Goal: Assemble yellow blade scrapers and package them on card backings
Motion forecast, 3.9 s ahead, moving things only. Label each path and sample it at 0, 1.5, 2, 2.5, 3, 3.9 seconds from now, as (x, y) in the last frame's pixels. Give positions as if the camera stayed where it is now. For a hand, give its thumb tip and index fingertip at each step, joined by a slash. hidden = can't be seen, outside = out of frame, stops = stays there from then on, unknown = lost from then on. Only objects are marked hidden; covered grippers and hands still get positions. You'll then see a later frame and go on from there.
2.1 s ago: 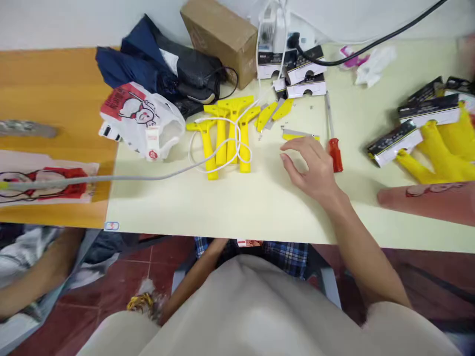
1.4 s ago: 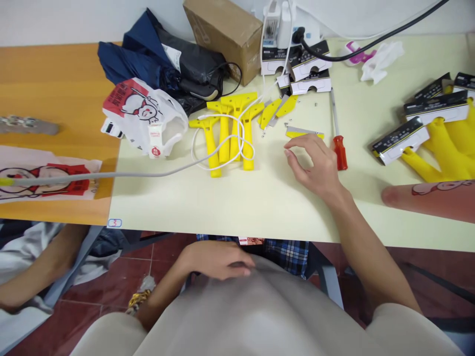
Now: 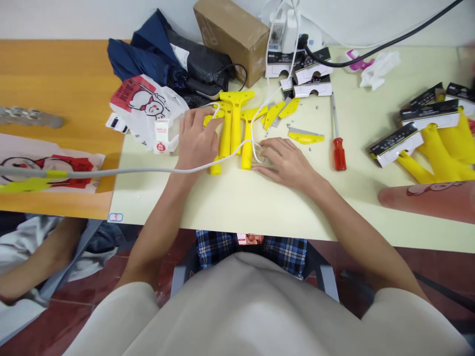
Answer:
yellow scraper handle: (247, 136) (256, 134) (251, 144) (252, 163) (252, 177) (252, 177)
yellow blade cover plate: (305, 138) (305, 138) (305, 138) (295, 135) (293, 136) (291, 140)
left hand: (215, 128)/(224, 121) (263, 148)/(253, 154) (264, 146)/(261, 118) (256, 161)/(268, 130) (264, 153)/(271, 139) (266, 153)/(269, 120)
right hand: (254, 172)/(258, 154) (249, 175)/(252, 147) (266, 156)/(268, 139) (291, 137)/(287, 128) (288, 137)/(281, 137) (286, 139)/(285, 135)

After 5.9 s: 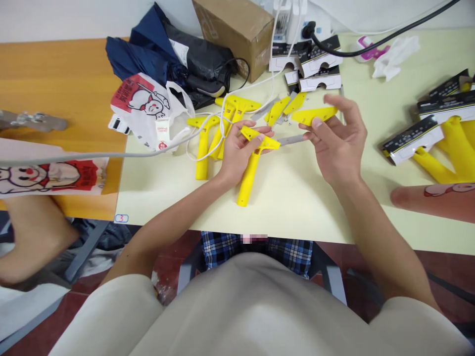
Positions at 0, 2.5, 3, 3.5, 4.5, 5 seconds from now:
yellow scraper handle: (252, 166) (295, 164) (293, 160) (300, 158) (275, 176) (272, 184)
yellow blade cover plate: hidden (301, 108) (295, 111) (296, 131) (267, 137) (266, 140)

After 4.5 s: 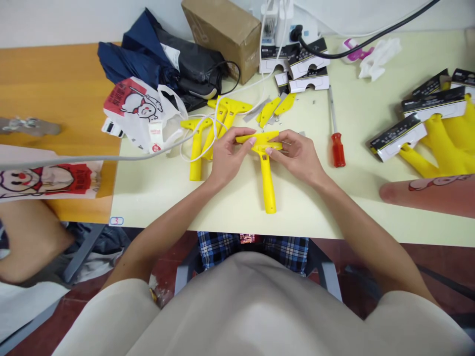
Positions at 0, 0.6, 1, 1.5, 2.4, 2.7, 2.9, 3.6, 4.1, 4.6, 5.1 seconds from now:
yellow scraper handle: (266, 175) (264, 183) (264, 183) (265, 187) (263, 191) (264, 189) (265, 187) (262, 182) stops
yellow blade cover plate: (257, 137) (257, 139) (263, 153) (266, 157) (269, 163) (269, 161) (268, 159) (257, 147) (253, 134) (250, 132) (256, 139)
steel scraper blade: (278, 141) (278, 141) (278, 141) (278, 141) (278, 141) (278, 141) (287, 145) (280, 140) (269, 146) (256, 144) (259, 151)
yellow blade cover plate: (286, 105) (286, 105) (280, 108) (281, 114) (289, 111) stops
left hand: (257, 140)/(254, 133) (255, 138)/(254, 134) (257, 145)/(263, 144) (267, 161)/(268, 151) (271, 176)/(272, 159) (271, 175)/(271, 157) (271, 172)/(269, 155) (260, 149)/(260, 145) (248, 139)/(254, 128) (253, 147)/(257, 120) (258, 152)/(263, 129)
right hand: (264, 154)/(269, 145) (272, 149)/(274, 138) (293, 120)/(275, 107) (275, 117)/(275, 113) (285, 157)/(282, 143) (291, 146)/(287, 142) (289, 146)/(289, 142) (285, 143)/(284, 136) (270, 148)/(263, 137) (262, 149)/(255, 144) (260, 152)/(256, 151)

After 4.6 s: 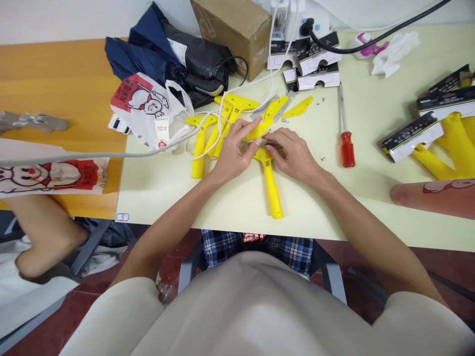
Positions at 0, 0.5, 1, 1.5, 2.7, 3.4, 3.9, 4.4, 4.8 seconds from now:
yellow scraper handle: (270, 181) (270, 181) (270, 181) (270, 181) (270, 181) (271, 192) (284, 174) stops
yellow blade cover plate: (258, 130) (264, 137) (263, 138) (265, 141) (264, 135) (245, 116) (255, 122) (248, 121) (261, 133)
steel scraper blade: (267, 142) (268, 149) (272, 156) (272, 154) (274, 147) (269, 129) (277, 134) (269, 122) (283, 137)
left hand: (261, 145)/(265, 118) (266, 151)/(271, 127) (266, 152)/(270, 129) (268, 154)/(273, 132) (266, 151)/(269, 125) (246, 134)/(242, 108) (256, 141)/(256, 115) (251, 135)/(250, 114) (266, 151)/(266, 126)
right hand: (269, 148)/(261, 142) (267, 151)/(262, 150) (258, 161)/(267, 149) (262, 157)/(270, 150) (263, 163)/(272, 142) (263, 175)/(282, 162) (267, 150)/(276, 144) (273, 139)/(272, 153) (272, 135)/(271, 148)

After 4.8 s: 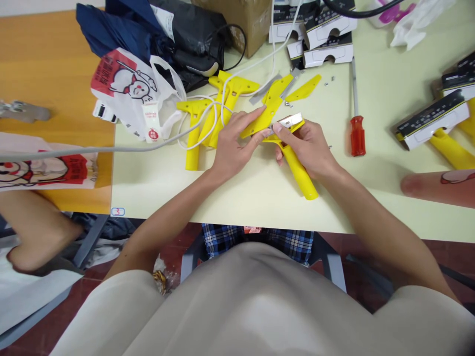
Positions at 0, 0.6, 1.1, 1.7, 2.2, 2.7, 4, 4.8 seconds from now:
yellow blade cover plate: (262, 119) (264, 119) (266, 114) (279, 125) (279, 124) (277, 125) (269, 128) (271, 129)
steel scraper blade: (287, 122) (287, 123) (286, 123) (297, 122) (297, 118) (296, 117) (284, 118) (278, 121)
left hand: (268, 139)/(267, 111) (266, 138)/(267, 110) (264, 140)/(266, 106) (273, 138)/(279, 117) (272, 138)/(281, 117) (270, 142)/(284, 118) (270, 132)/(269, 123) (269, 131)/(272, 123)
right hand: (275, 119)/(273, 135) (275, 120)/(270, 140) (272, 123)/(272, 132) (272, 130)/(275, 134) (280, 123)/(280, 132) (278, 123)/(276, 133) (290, 108)/(277, 126) (282, 112)/(280, 125)

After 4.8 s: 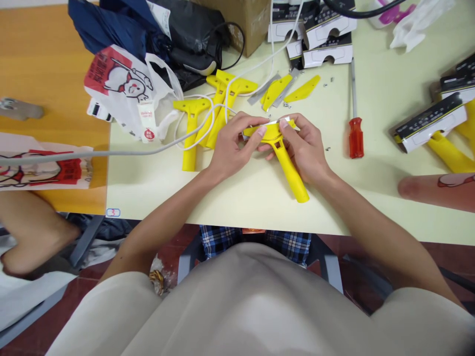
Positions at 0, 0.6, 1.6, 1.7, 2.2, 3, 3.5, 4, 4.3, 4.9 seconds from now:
left hand: (266, 132)/(270, 124) (267, 132)/(264, 122) (271, 129)/(261, 137) (271, 130)/(261, 136) (268, 126)/(259, 133) (269, 137)/(267, 118) (270, 127)/(269, 121) (264, 129)/(268, 118) (267, 132)/(269, 116) (269, 129)/(271, 125)
right hand: (280, 114)/(278, 126) (271, 125)/(269, 129) (261, 142)/(267, 149) (259, 144)/(267, 149) (258, 143)/(265, 155) (266, 131)/(269, 156) (269, 131)/(268, 152) (263, 137)/(269, 155) stops

